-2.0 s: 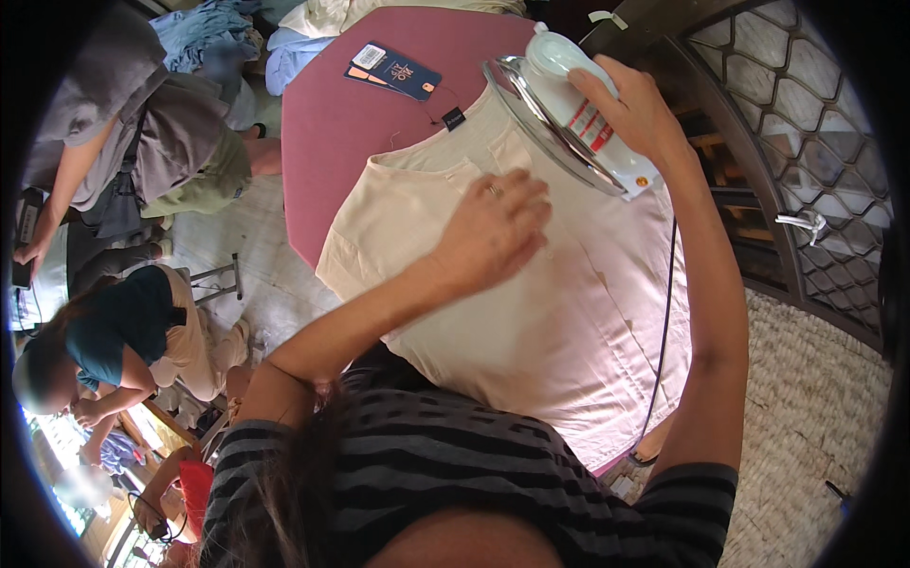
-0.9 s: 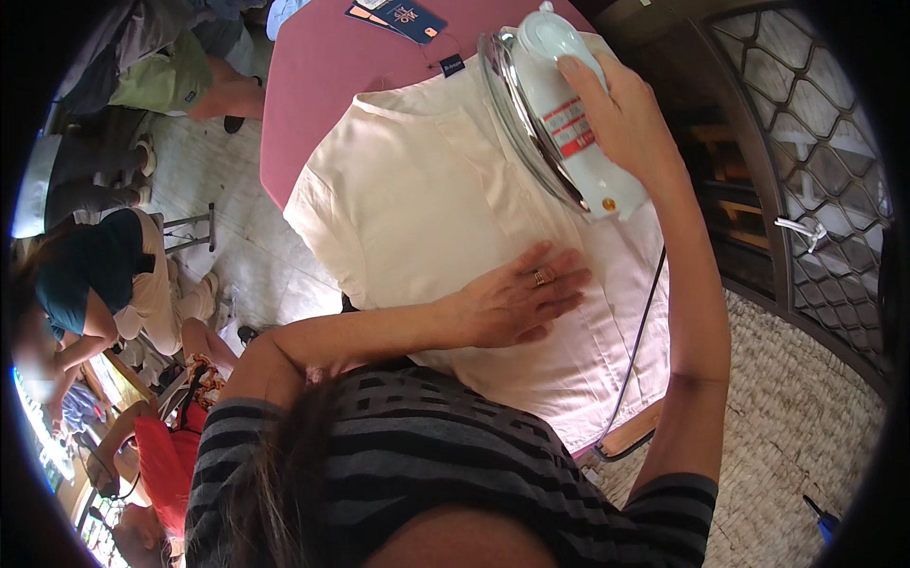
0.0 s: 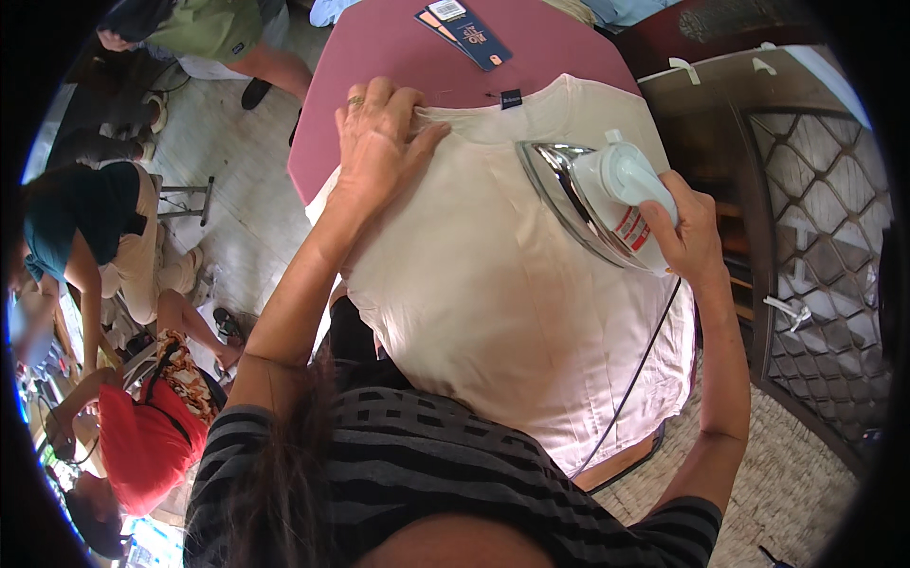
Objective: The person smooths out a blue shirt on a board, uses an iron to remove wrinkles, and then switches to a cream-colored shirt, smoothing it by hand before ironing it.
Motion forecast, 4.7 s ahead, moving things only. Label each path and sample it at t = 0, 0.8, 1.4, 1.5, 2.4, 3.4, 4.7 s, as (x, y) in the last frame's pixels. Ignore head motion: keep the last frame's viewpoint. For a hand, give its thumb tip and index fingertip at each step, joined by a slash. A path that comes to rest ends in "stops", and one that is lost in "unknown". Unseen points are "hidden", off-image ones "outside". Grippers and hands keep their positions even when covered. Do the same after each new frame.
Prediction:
white electric iron: (606, 199) (530, 144) (472, 127) (472, 130) (387, 241) (505, 342) (503, 283)
left hand: (435, 126)/(419, 104) (414, 98)/(415, 85) (361, 159)/(349, 148) (360, 154)/(352, 149) (332, 167)/(328, 154) (474, 171)/(474, 153) (508, 156)/(512, 150)
right hand: (639, 204)/(648, 196) (556, 140)/(574, 130) (467, 86)/(514, 98) (458, 87)/(502, 104) (391, 237)/(424, 237) (524, 362)/(536, 356) (505, 299)/(522, 315)

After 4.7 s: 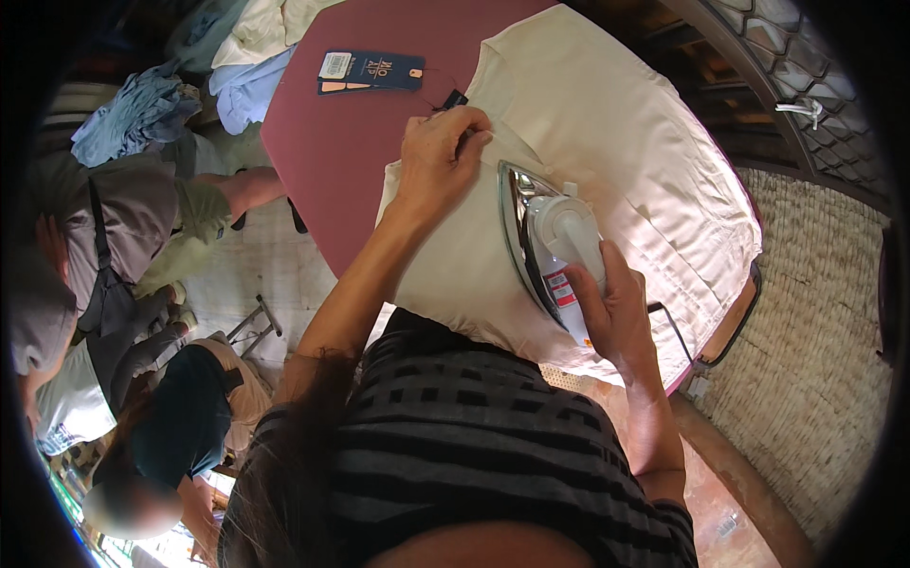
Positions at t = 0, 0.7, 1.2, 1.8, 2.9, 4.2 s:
white electric iron: (555, 251) (525, 253) (473, 232) (457, 245) (578, 265) (632, 171)
left hand: (484, 137)/(483, 131) (408, 178)/(384, 159) (394, 167)/(384, 173) (385, 253)/(368, 255) (496, 162)/(498, 147) (500, 114)/(483, 114)
right hand: (564, 266)/(585, 264) (541, 261)/(551, 242) (494, 245)/(506, 226) (482, 258)/(493, 232) (595, 291)/(609, 271) (652, 169)/(656, 156)

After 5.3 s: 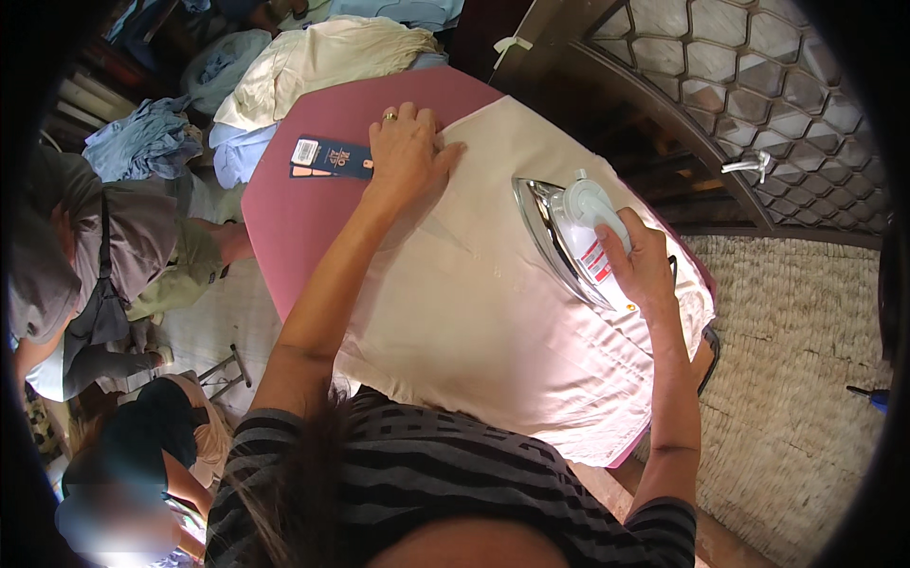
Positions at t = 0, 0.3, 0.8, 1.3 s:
white electric iron: (580, 239) (559, 181) (544, 160) (503, 134)
left hand: (455, 140)/(433, 129) (449, 133)/(435, 138) (438, 132)/(430, 129) (428, 133)/(414, 123)
right hand: (598, 227)/(609, 231) (573, 161)/(587, 168) (557, 137)/(574, 149) (505, 105)/(534, 116)

